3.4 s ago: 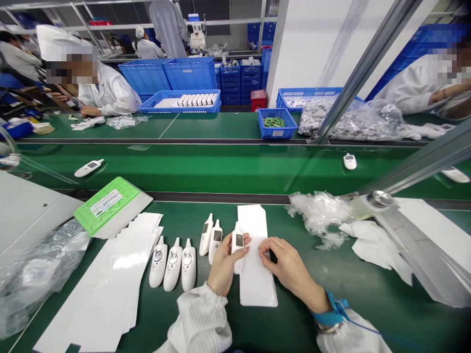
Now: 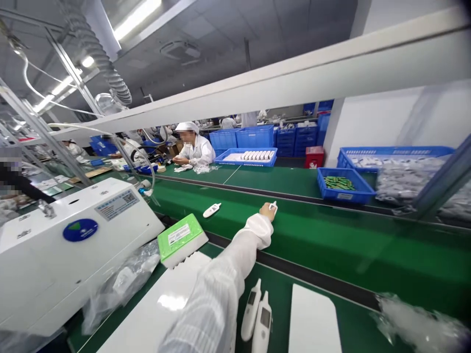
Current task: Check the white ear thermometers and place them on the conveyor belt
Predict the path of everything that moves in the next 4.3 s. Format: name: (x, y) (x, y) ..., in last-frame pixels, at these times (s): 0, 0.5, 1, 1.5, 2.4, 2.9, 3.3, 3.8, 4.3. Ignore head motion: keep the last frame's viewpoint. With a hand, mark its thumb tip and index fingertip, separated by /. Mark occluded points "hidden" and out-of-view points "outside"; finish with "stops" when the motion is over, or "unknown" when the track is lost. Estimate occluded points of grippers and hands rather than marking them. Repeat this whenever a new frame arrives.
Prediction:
white ear thermometer: (273, 207) (284, 217) stops
white ear thermometer: (212, 210) (234, 220) (272, 238) (332, 318) (303, 313) (311, 321) (308, 318) (308, 316) (327, 333)

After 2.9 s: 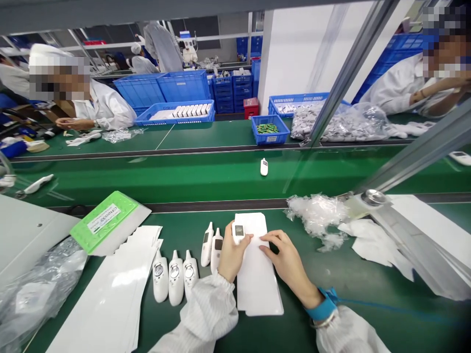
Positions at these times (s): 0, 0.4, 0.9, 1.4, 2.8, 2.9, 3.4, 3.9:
white ear thermometer: (238, 232) (238, 232) (238, 231) (247, 233) (256, 247) (257, 247) (254, 245) (256, 249)
left hand: (250, 232)/(239, 221) (249, 232)/(238, 222) (248, 231)/(238, 220) (260, 235)/(253, 225) (276, 249)/(263, 232) (277, 250)/(263, 232) (271, 250)/(260, 231) (277, 257)/(262, 235)
right hand: (263, 245)/(260, 241) (262, 243)/(257, 241) (261, 246)/(259, 247) (255, 245)/(255, 250) (259, 234)/(259, 240) (259, 234)/(259, 240) (258, 243)/(260, 252) (259, 236)/(260, 244)

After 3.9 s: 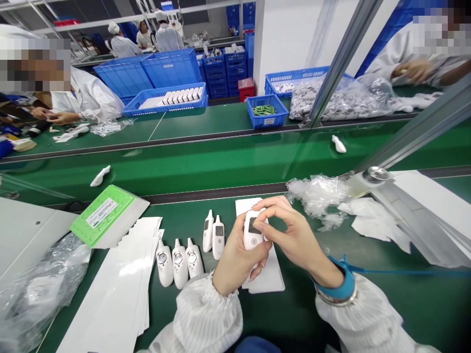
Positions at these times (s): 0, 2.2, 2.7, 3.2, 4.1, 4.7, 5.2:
white ear thermometer: (253, 233) (207, 142) (204, 148) stops
white ear thermometer: (100, 176) (100, 176) (119, 157) (165, 151) (251, 225) (227, 228) (227, 214)
left hand: (275, 240)/(261, 219) (223, 146)/(221, 147) (182, 149)/(175, 148) (199, 170)/(195, 169) (267, 224)/(245, 195) (247, 220)/(233, 197) (241, 214)/(229, 204)

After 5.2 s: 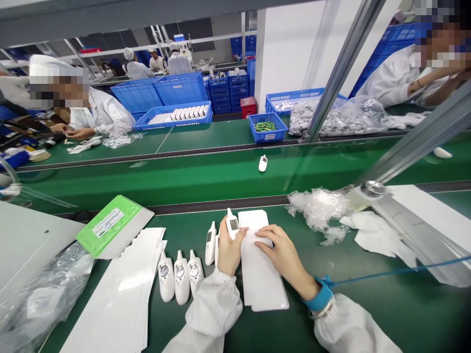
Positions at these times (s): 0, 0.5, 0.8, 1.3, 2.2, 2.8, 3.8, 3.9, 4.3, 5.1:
white ear thermometer: (233, 226) (233, 222) (234, 222) (237, 219) (238, 220) (258, 243) (269, 250) (270, 250) (271, 250) (242, 184)
left hand: (245, 226)/(233, 216) (246, 224)/(237, 215) (246, 224)/(237, 216) (250, 224)/(242, 213) (252, 223)/(243, 214) (276, 245)/(267, 227) (281, 256)/(271, 233) (280, 256)/(270, 234) (271, 247)/(271, 231) (243, 178)/(245, 183)
right hand: (259, 241)/(255, 238) (254, 235)/(252, 241) (254, 235)/(252, 240) (255, 235)/(253, 240) (252, 243)/(250, 243) (263, 238)/(263, 245) (264, 239)/(266, 245) (264, 239)/(266, 245) (264, 232)/(272, 222) (288, 218)/(288, 212)

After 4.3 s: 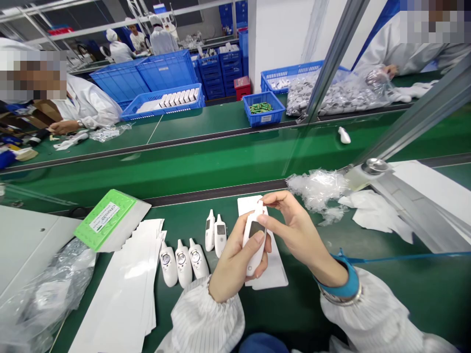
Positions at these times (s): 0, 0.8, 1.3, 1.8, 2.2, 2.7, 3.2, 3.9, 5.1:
white ear thermometer: (255, 238) (233, 168) (217, 154) (230, 155) stops
white ear thermometer: (221, 236) (221, 236) (221, 236) (225, 232) (232, 231) (247, 227) (231, 223) (238, 219) (240, 221)
left hand: (266, 231)/(267, 216) (237, 164)/(239, 169) (222, 159)/(216, 155) (229, 238)/(223, 236) (249, 234)/(234, 218) (259, 231)/(242, 207) (250, 224)/(238, 210) (251, 222)/(241, 213) (257, 224)/(246, 212)
right hand: (259, 217)/(267, 206) (285, 201)/(284, 195) (278, 210)/(276, 207) (278, 211)/(277, 208) (249, 227)/(250, 227) (256, 251)/(261, 264) (325, 183)/(336, 183) (257, 241)/(252, 237) (253, 248)/(253, 253)

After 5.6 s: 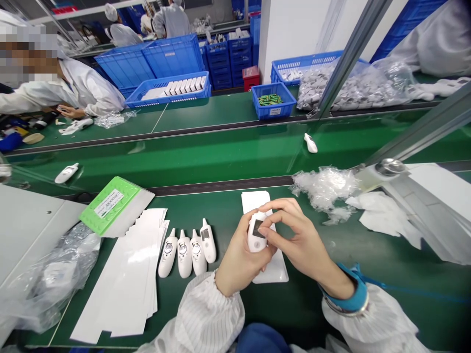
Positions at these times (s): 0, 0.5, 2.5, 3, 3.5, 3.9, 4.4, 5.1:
white ear thermometer: (257, 233) (258, 235) (216, 154) (233, 152) stops
white ear thermometer: (67, 174) (67, 174) (67, 174) (91, 138) (109, 111) (241, 166) (276, 208) (233, 211)
left hand: (280, 244)/(266, 213) (280, 246)/(268, 214) (215, 150)/(210, 148) unknown

